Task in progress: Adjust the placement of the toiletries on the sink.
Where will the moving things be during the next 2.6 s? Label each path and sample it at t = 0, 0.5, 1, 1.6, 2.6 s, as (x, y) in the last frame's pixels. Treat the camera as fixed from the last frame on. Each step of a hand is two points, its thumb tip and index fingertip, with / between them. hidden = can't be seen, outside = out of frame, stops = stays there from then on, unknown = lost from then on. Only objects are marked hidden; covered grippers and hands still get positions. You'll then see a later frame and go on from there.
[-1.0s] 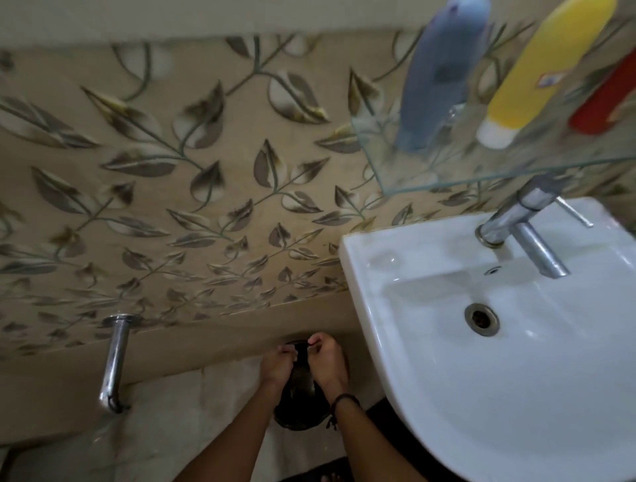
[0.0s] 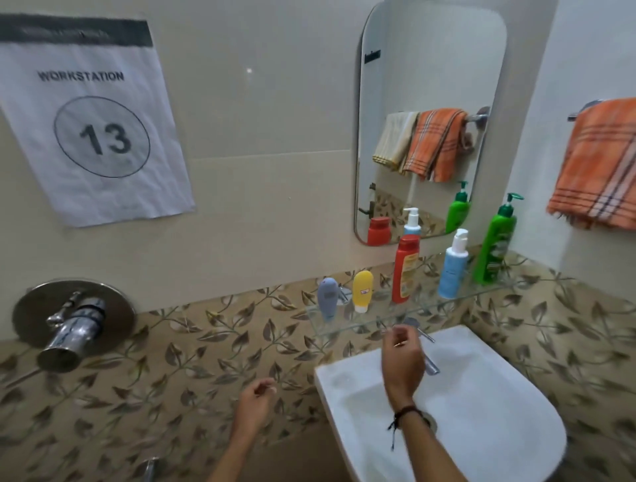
left hand: (273, 395)/(277, 388) (270, 392)/(274, 383) (267, 395)/(271, 385) (265, 390)/(268, 381) (248, 345)/(235, 322)
right hand: (391, 334)/(391, 335) (436, 287)/(462, 286) (441, 284)/(461, 287) (444, 293)/(470, 282) (391, 292)/(430, 270)

